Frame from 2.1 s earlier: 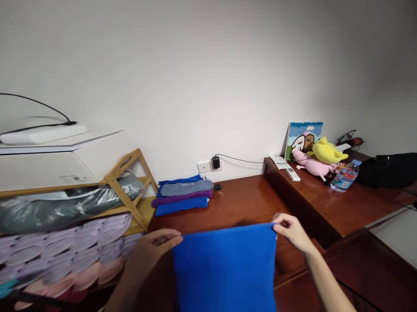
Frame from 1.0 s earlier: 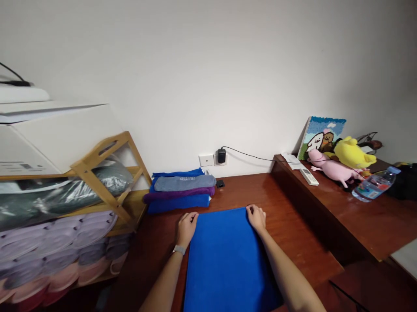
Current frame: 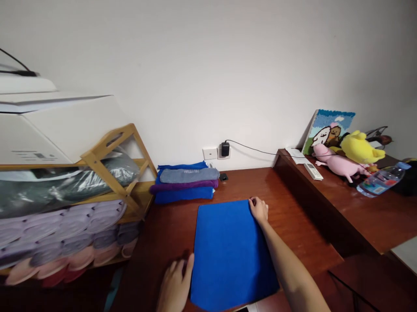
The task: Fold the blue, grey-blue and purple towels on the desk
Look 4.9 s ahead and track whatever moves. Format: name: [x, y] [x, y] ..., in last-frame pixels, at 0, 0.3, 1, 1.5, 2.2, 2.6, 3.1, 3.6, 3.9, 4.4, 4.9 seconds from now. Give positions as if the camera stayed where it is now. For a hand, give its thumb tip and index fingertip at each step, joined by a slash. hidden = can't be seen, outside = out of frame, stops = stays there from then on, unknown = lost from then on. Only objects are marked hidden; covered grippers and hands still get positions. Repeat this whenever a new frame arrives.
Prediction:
blue towel: [231, 251] [231, 250] [230, 252] [231, 252] [228, 243] stops
left hand: [192, 259]/[193, 258] [199, 288]/[197, 298] [190, 298]/[196, 284] [213, 249]/[216, 233] [213, 214]/[217, 203] [214, 212]/[212, 201] [216, 214]/[216, 205] [217, 215]/[213, 204] [216, 232]/[216, 218] [218, 236]/[215, 222] [215, 258]/[211, 239]
right hand: [250, 198]/[250, 200] [250, 199]/[251, 200] [251, 199]/[251, 200] [252, 198]/[250, 199] [210, 213]/[210, 203] [243, 204]/[245, 196] [219, 212]/[219, 202] [244, 205]/[245, 196] [221, 231]/[221, 217] [247, 227]/[249, 213] [254, 244]/[255, 229]

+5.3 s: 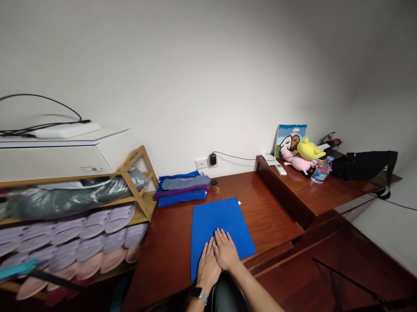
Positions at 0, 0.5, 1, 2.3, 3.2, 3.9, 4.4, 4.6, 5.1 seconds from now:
left hand: [221, 255]/[225, 240] [203, 262]/[200, 247] [214, 242]/[215, 231] [206, 236]/[204, 223] [205, 226]/[204, 216] [203, 215]/[201, 207] stops
right hand: [215, 243]/[214, 231] [241, 239]/[242, 226] [217, 236]/[217, 225] [235, 221]/[238, 212] [235, 208]/[237, 201] [226, 205]/[228, 198] [210, 212]/[210, 203] [212, 213]/[213, 206] [233, 205]/[236, 199]

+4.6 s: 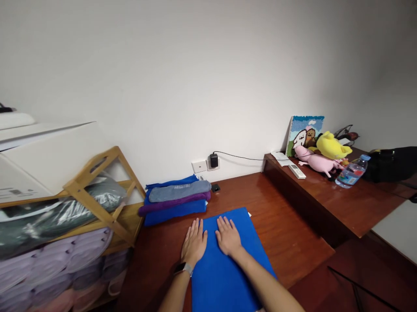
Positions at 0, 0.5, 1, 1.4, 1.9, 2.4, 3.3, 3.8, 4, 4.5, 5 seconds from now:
left hand: [204, 231]/[201, 219] [203, 230]/[201, 218] [216, 267]/[212, 249] [215, 268]/[214, 249] [216, 288]/[212, 266] [220, 263]/[218, 246] [209, 231]/[209, 220] [210, 231]/[207, 220] [211, 230]/[207, 220] [211, 239]/[207, 227] [210, 239]/[208, 228]
right hand: [216, 230]/[216, 219] [243, 219]/[245, 209] [240, 244]/[241, 229] [226, 264]/[226, 245] [265, 261]/[265, 244] [224, 254]/[223, 238] [215, 225]/[215, 214] [244, 212]/[246, 204] [244, 213]/[245, 204] [231, 225]/[232, 214] [234, 239]/[233, 224]

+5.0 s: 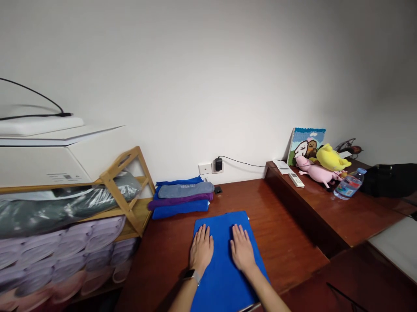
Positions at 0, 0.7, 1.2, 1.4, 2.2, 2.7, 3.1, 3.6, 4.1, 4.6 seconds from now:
blue towel: [226, 259] [226, 259] [226, 259] [226, 259] [226, 259] [225, 259] [228, 256] [300, 236] [342, 227] [343, 220]
left hand: [210, 238]/[209, 227] [216, 255]/[214, 242] [176, 303]/[180, 286] [174, 295]/[179, 283] [184, 258]/[186, 259] [201, 226]/[199, 228] [202, 219]/[197, 219] [258, 210]/[254, 211] [286, 207]/[286, 201] [162, 252]/[166, 247]
right hand: [232, 240]/[232, 226] [258, 239]/[261, 230] [291, 287]/[281, 282] [260, 271]/[254, 263] [254, 229]/[252, 231] [238, 218]/[241, 217] [241, 209]/[241, 215] [342, 225]/[337, 222] [363, 204]/[369, 202] [334, 212]/[331, 212]

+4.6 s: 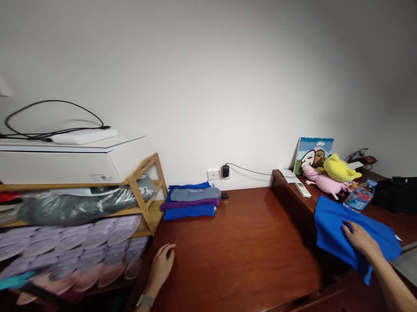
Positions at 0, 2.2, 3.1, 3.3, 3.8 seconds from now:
blue towel: [189, 212] [207, 225] outside outside outside
left hand: [172, 250]/[176, 246] [237, 188]/[242, 188] [230, 282]/[232, 256] [220, 254]/[220, 242] [237, 291]/[231, 247]

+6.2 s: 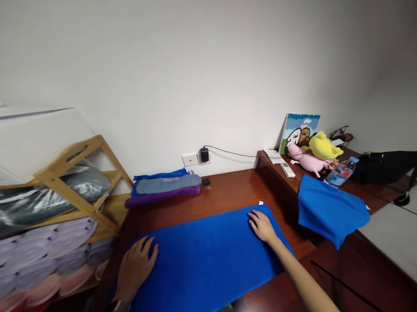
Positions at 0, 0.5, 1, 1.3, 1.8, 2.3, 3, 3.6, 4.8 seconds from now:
left hand: [154, 248]/[154, 238] [155, 245]/[149, 232] [138, 273]/[137, 254] [135, 283]/[133, 262] [154, 254]/[150, 238] [155, 254]/[149, 237] [150, 251]/[144, 237] [151, 252]/[144, 237] [149, 304]/[151, 279]
right hand: [251, 221]/[248, 215] [252, 212]/[252, 204] [242, 234]/[241, 222] [253, 248]/[251, 233] [163, 254]/[168, 235] [250, 215]/[253, 205] [253, 213]/[256, 203] [201, 230]/[202, 218] [149, 301]/[157, 271]

